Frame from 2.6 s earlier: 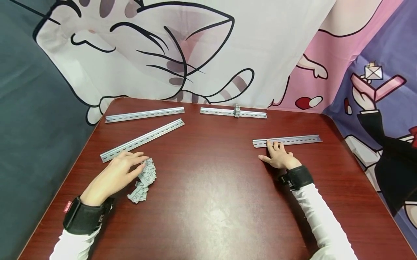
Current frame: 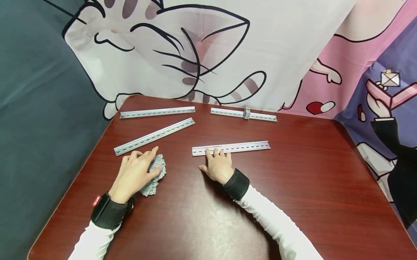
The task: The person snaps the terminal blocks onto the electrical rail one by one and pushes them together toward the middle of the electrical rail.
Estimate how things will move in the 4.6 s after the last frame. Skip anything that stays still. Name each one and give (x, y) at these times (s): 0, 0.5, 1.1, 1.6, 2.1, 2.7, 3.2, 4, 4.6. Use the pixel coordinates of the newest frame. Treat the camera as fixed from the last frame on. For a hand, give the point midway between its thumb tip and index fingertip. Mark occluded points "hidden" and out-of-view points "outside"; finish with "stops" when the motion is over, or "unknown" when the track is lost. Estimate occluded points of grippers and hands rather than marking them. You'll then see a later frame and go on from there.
gray terminal block: hidden hidden (170, 156) (193, 150) stops
left hand: (153, 158) (156, 167) (170, 151) (192, 143) (185, 170) (190, 171) (182, 168) (150, 171) (157, 165)
right hand: (198, 158) (195, 157) (195, 152) (189, 151) (194, 150) (193, 152) (190, 149) (195, 150) (198, 152)

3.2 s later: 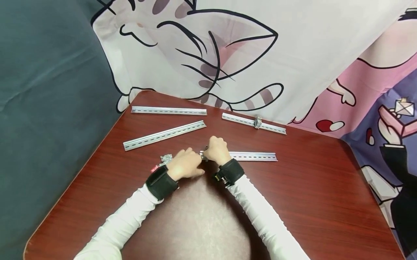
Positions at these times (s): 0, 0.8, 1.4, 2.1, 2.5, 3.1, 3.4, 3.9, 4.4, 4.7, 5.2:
gray terminal block: hidden hidden (175, 166) (212, 157) (221, 153) (216, 153) stops
left hand: (194, 171) (162, 171) (171, 166) (207, 158) (199, 169) (200, 169) (199, 170) (198, 170) (188, 164) (189, 165) (169, 164)
right hand: (203, 152) (208, 154) (212, 157) (207, 158) (217, 153) (213, 156) (211, 156) (210, 155) (211, 156) (211, 155) (218, 154)

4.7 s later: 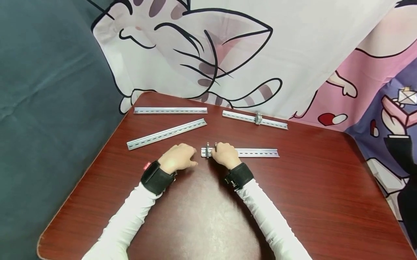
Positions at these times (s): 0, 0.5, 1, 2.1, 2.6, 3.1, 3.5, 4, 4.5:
gray terminal block: hidden hidden hidden (189, 151) (227, 144) (258, 148) (266, 151) (265, 150) (263, 150)
left hand: (189, 162) (170, 161) (162, 177) (186, 142) (223, 134) (207, 152) (205, 161) (204, 161) (205, 165)
right hand: (211, 152) (217, 151) (224, 155) (219, 156) (221, 145) (257, 148) (264, 149) (263, 150) (259, 148)

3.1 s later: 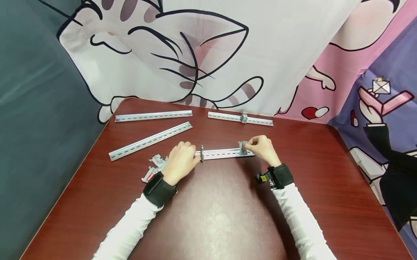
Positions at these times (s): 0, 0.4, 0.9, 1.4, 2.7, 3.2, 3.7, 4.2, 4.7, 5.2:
gray terminal block: (243, 147) (252, 150) (250, 149) (249, 148) (250, 148) (250, 149) (250, 149) (243, 150) (240, 150) (236, 150)
left hand: (192, 156) (191, 165) (190, 165) (191, 169) stops
right hand: (242, 147) (250, 148) (248, 149) (245, 147) (248, 152) (249, 152) (247, 151) (240, 152) (237, 152) (232, 153)

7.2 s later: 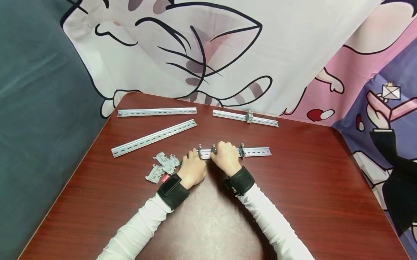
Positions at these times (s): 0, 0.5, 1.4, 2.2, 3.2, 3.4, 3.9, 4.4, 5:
gray terminal block: (200, 151) (200, 151) (200, 151) (200, 151) (200, 151) (200, 151) (201, 150) (203, 150) (218, 151)
gray terminal block: (214, 150) (217, 150) (227, 150) (236, 151) stops
right hand: (211, 155) (215, 155) (225, 154) (235, 154) (237, 154) (232, 151) (195, 153) (198, 154) (215, 154)

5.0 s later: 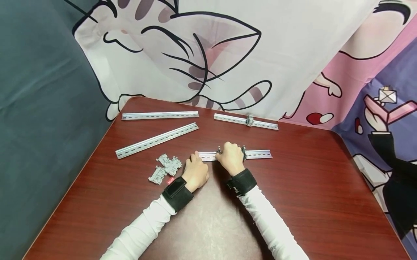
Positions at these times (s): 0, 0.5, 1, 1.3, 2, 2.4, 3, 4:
slotted silver DIN rail: (233, 155) (233, 155) (233, 155) (233, 155) (233, 155) (233, 156) (233, 155) (247, 140)
gray terminal block: (220, 152) (228, 152) (233, 152) (235, 153) (236, 152) (236, 153) (238, 153) (251, 138)
gray terminal block: (240, 152) (240, 152) (240, 152) (240, 152) (240, 152) (239, 153) (241, 152) (254, 138)
left hand: (200, 171) (200, 170) (200, 170) (201, 170) (197, 160) (163, 150) (143, 163) (139, 183)
right hand: (216, 155) (225, 155) (231, 154) (233, 154) (236, 153) (234, 155) (237, 153) (248, 138)

